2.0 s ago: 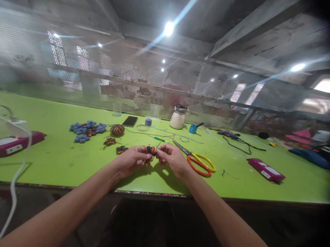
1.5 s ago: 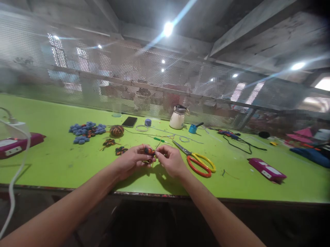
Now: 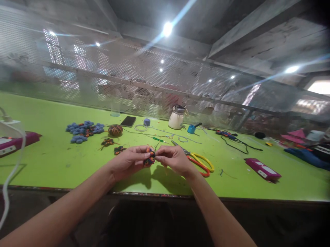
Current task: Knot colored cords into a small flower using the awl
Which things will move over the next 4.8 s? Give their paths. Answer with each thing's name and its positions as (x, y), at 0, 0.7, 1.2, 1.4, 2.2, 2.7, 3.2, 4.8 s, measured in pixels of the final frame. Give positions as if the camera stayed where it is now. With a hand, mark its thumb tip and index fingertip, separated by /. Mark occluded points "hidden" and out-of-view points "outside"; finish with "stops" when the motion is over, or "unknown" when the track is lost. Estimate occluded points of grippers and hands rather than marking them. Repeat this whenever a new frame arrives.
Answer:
orange and black cord flower: (150, 157) (153, 155) (150, 158) (151, 155) (152, 155) (154, 156) (150, 149) (161, 142)
left hand: (153, 156)/(155, 154) (155, 153)/(155, 153) (151, 155)/(154, 154) (152, 154)/(155, 153) (153, 152)/(154, 152) (157, 155)/(157, 154) (152, 147)/(152, 147) (137, 136)/(128, 148)
right hand: (155, 159)/(155, 159) (155, 154)/(157, 153) (153, 158)/(156, 157) (153, 157)/(155, 155) (156, 155)/(155, 154) (159, 154)/(159, 154) (154, 151)/(157, 153) (165, 143)/(166, 141)

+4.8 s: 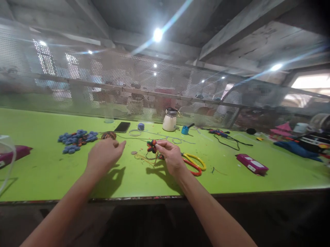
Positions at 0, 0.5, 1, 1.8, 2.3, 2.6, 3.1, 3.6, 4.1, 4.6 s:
loose multicolored cord: (147, 159) (152, 156) (153, 157) (153, 157) (153, 160) (151, 160) stops
left hand: (129, 142)/(121, 154) (157, 148)/(156, 141) (155, 148)/(153, 146) (155, 146)/(155, 143) (157, 155)/(154, 151) (155, 154)/(154, 150) (151, 147)/(151, 145) (152, 146)/(150, 147) (151, 146)/(150, 147) (150, 151)/(150, 141)
right hand: (156, 146)/(157, 145) (157, 145)/(158, 145) (156, 146)/(157, 146) (156, 146)/(157, 147) (155, 146)/(157, 149) (155, 145)/(157, 149) (150, 152)/(152, 153) (149, 154)/(153, 154) (150, 155)/(153, 155) (153, 153)/(155, 151)

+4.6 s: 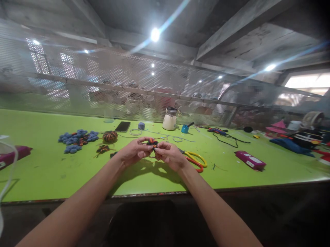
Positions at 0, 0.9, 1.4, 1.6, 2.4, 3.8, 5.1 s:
orange and black cord flower: (152, 144) (152, 144) (151, 145) (152, 146) (150, 148) (142, 145) (142, 156)
loose multicolored cord: (153, 156) (153, 156) (152, 156) (152, 156) (152, 156) (161, 155) (163, 154)
left hand: (153, 148)/(153, 139) (152, 149)/(152, 140) (151, 149)/(152, 140) (152, 149)/(152, 140) (154, 144)/(151, 142) (145, 143)/(149, 137) (144, 154)/(147, 157)
right hand: (157, 150)/(158, 149) (158, 146)/(158, 149) (156, 149)/(156, 150) (156, 150)/(158, 150) (156, 145)/(157, 150) (160, 147)/(159, 144) (165, 136)/(164, 133)

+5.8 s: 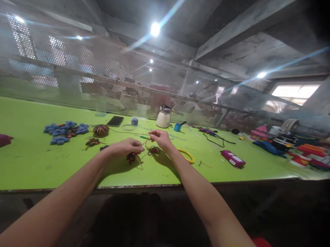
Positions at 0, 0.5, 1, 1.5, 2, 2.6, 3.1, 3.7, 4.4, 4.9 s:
orange and black cord flower: (131, 157) (133, 156) (133, 158) (135, 160) (134, 162) (137, 176) (137, 176) (141, 180) (164, 141) (159, 145)
scissors with orange and yellow handles: (185, 155) (174, 152) (182, 149) (172, 161) (165, 160) (166, 160) (177, 155) (185, 151) stops
loose multicolored cord: (154, 150) (152, 150) (151, 150) (151, 150) (150, 149) (150, 150) (151, 149) (151, 149) (149, 149) (144, 145)
left hand: (146, 150)/(137, 155) (144, 141)/(142, 147) (143, 140)/(142, 145) (143, 140)/(145, 146) (144, 142)/(145, 148) (144, 142)/(144, 148) (131, 134)/(130, 136) (131, 135)/(130, 138) (126, 122)/(129, 127) (105, 112)/(113, 115)
right hand: (149, 135)/(148, 134) (179, 157)/(175, 150) (188, 155)/(180, 145) (171, 170)/(171, 158) (164, 169)/(165, 159) (166, 170)/(167, 164) (174, 158)/(176, 151) (137, 194)/(134, 178) (163, 133)/(163, 132) (144, 144)/(140, 144)

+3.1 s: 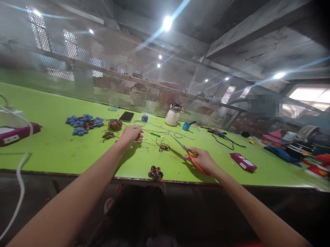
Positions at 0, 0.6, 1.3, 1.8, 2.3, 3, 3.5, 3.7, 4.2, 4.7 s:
orange and black cord flower: (156, 174) (157, 175) (175, 139) (170, 143) (165, 146) (166, 136) (165, 138) (163, 137) (167, 135) (168, 135)
scissors with orange and yellow handles: (190, 154) (201, 151) stops
loose multicolored cord: (163, 146) (163, 146) (163, 146) (162, 142) (152, 121) (150, 142) (156, 145) (152, 145) (149, 148) (147, 146)
left hand: (144, 130)/(143, 132) (144, 131)/(143, 134) (142, 118)/(144, 123) (128, 108)/(135, 112) (127, 82)/(131, 93) (160, 128)/(163, 123) (163, 136)/(161, 136) (162, 135)/(158, 137) (161, 134)/(161, 135) (156, 129)/(154, 134)
right hand: (185, 156)/(186, 150) (152, 188)/(149, 173) (174, 132)/(174, 131) (158, 141)/(154, 141) (165, 135)/(160, 132) (168, 135)/(165, 137) (166, 134)/(162, 139) (163, 140)/(160, 139) (168, 136)/(167, 136) (168, 134)/(167, 135)

